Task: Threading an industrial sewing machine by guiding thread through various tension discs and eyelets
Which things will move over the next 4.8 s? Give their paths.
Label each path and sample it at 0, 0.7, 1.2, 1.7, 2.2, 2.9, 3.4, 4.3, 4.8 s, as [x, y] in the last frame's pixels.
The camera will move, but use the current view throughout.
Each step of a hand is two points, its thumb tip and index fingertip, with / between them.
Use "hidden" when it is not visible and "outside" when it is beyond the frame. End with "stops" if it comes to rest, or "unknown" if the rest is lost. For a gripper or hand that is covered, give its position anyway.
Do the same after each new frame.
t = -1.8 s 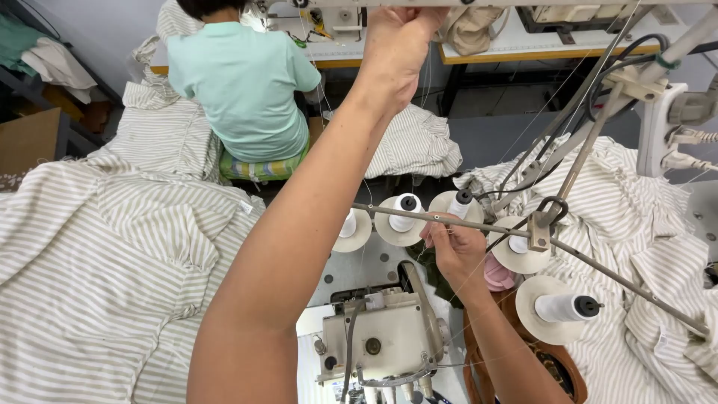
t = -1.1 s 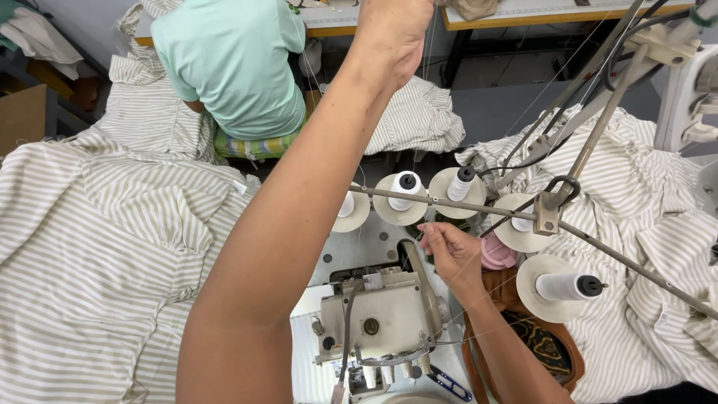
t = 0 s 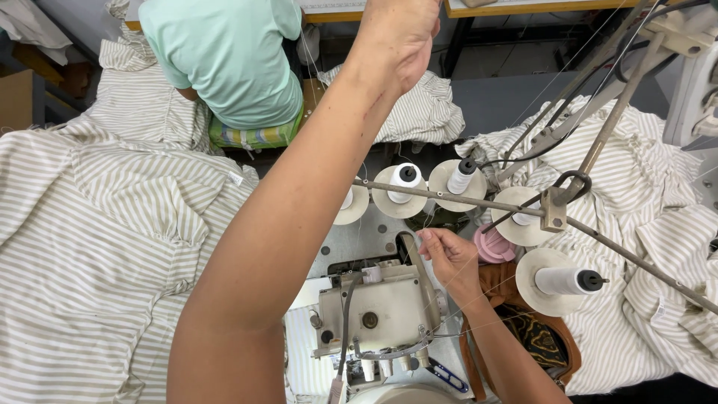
white sewing thread: [429, 112] outside outside outside outside outside outside [436, 107] [431, 159]
left hand: [459, 1]/[422, 11] outside outside outside outside outside [443, 22]/outside [426, 135]/[433, 136] [432, 168]/[427, 170]
right hand: [426, 231]/[416, 235] [422, 236]/[412, 237] [426, 235]/[417, 237] [435, 231]/[425, 232] [469, 61]/[456, 56] outside [482, 30]/[478, 22] [471, 121]/[448, 111] [430, 158]/[422, 156]

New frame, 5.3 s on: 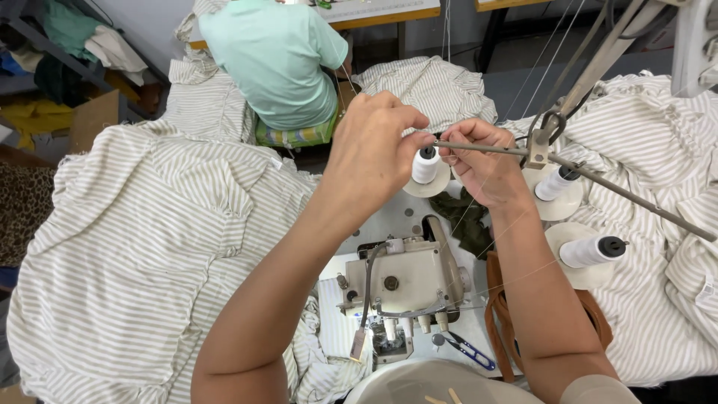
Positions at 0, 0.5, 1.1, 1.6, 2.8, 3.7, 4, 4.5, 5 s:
white sewing thread: [438, 135] [452, 120] [463, 62] [451, 89] [445, 103] [458, 87] [462, 82] [465, 59] [468, 63]
left hand: [424, 135]/[425, 127] [450, 116]/[454, 124] [460, 44]/[464, 51] [440, 74]/[435, 86] [437, 91]/[437, 80] [449, 76]/[455, 91] [465, 61]/[469, 76] [466, 55]/[459, 74] [447, 81]/[457, 87]
right hand: [451, 132]/[445, 137] [455, 119]/[449, 129] [484, 71]/[439, 68] [459, 101]/[446, 118] [456, 142]/[450, 155] [459, 89]/[455, 96] [466, 86]/[459, 90] [472, 68]/[465, 86] [477, 66]/[465, 71]

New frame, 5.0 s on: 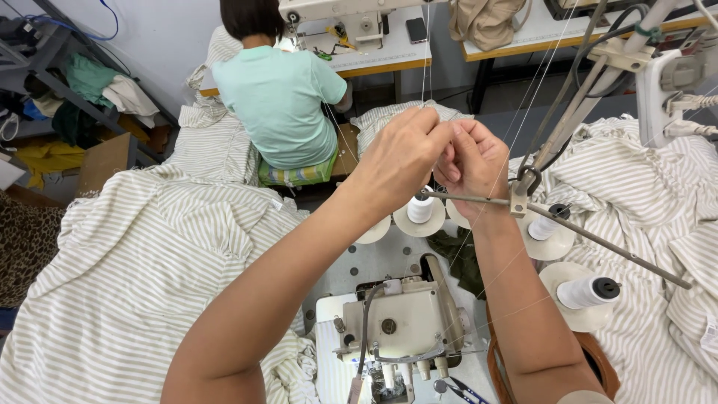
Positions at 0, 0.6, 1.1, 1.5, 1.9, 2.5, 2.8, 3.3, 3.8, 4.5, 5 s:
white sewing thread: [449, 123] [438, 126] [425, 146] [437, 136] [434, 147] [437, 147] [432, 142] [431, 137] [431, 152] [432, 160] [435, 164]
left hand: [431, 140]/[440, 145] [433, 131]/[431, 142] [419, 116]/[418, 126] [426, 123]/[425, 131] [429, 118]/[431, 127] [426, 121]/[428, 127] [418, 117]/[422, 124] [427, 120]/[428, 126] [423, 129]/[426, 140] [431, 136]/[427, 146] [446, 142]/[450, 139]
right hand: [458, 125]/[448, 129] [436, 135]/[437, 128] [430, 212]/[433, 217] [449, 144]/[447, 137] [440, 150]/[437, 152] [464, 170]/[460, 173] [487, 172]/[486, 173] [443, 168]/[440, 151] [452, 165]/[436, 175] [451, 187]/[437, 199] [449, 194]/[435, 205]

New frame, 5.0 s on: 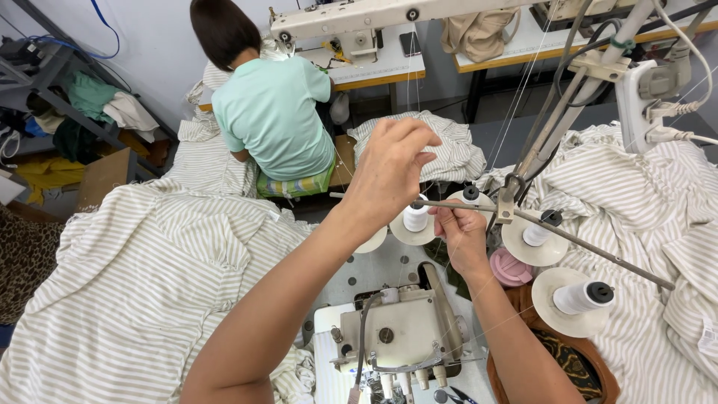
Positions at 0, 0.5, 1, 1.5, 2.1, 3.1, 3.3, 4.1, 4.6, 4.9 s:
white sewing thread: [426, 174] [420, 125] [418, 95] [406, 111] [400, 118] [387, 118] [386, 101] [367, 161] [382, 150] [375, 147]
left hand: [434, 152]/[438, 149] [407, 76]/[407, 41] [414, 88]/[415, 92] [404, 112]/[412, 111] [399, 116]/[404, 116] [385, 131]/[384, 110] [385, 112]/[382, 123] [376, 155]/[372, 161] [364, 156]/[356, 163] [369, 141]/[360, 149]
right hand: [441, 203]/[429, 214] [425, 210]/[416, 219] [444, 208]/[433, 213] [447, 201]/[432, 209] [444, 203]/[434, 210] [443, 230]/[438, 234] [444, 230]/[438, 231] [494, 321]/[490, 317] outside/[474, 397] [476, 403]/outside

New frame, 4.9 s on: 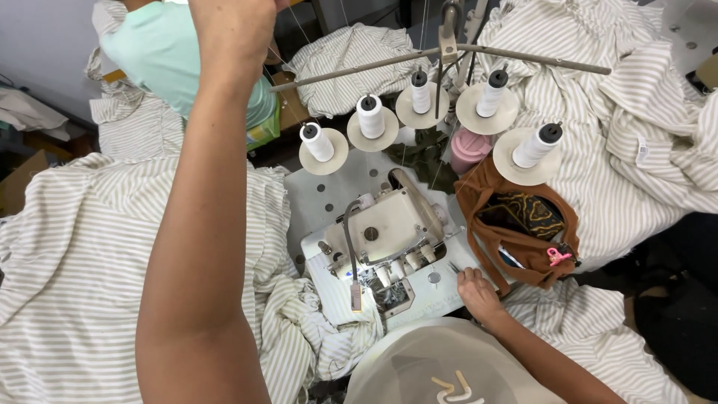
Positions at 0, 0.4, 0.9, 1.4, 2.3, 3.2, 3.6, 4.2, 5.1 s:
white sewing thread: [292, 13] [292, 16] [292, 11] [294, 10] [322, 17] [323, 22] [324, 25] [325, 31] hidden
blue-handled thread snips: [459, 273] [510, 269] [424, 148] [350, 97] [373, 85] [402, 101] [399, 104] [443, 153] [459, 262]
left hand: [284, 10]/[275, 18] outside/[266, 2] [289, 6]/outside [293, 11]/outside [314, 21]/[329, 7] [319, 26]/[328, 11] [324, 30]/[332, 22] [323, 38]/[333, 25] unknown
right hand: [465, 281]/[466, 282] [516, 280]/[514, 285] [414, 157]/[420, 153] [336, 108]/[373, 119] [363, 86]/[368, 88] [380, 103]/[381, 109] [382, 114]/[374, 123] [429, 160]/[437, 177] [461, 269]/[467, 253]

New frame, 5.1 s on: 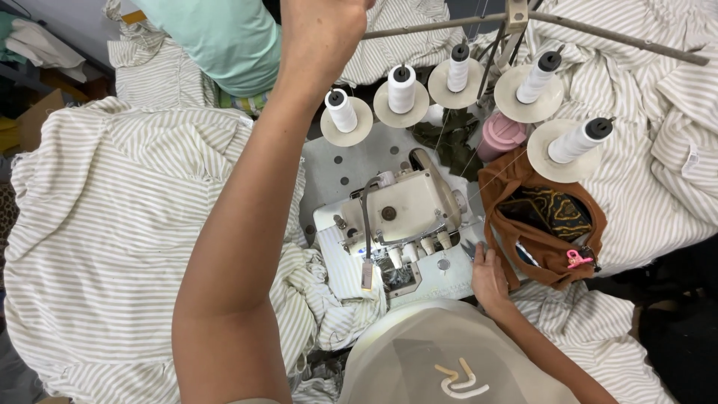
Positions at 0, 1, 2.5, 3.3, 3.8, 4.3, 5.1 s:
white sewing thread: hidden outside outside outside outside [408, 45] [405, 33]
blue-handled thread snips: [472, 251] [454, 269] stops
right hand: [473, 258]/[480, 242] outside outside outside outside outside/[414, 13] [418, 4]/[410, 21]

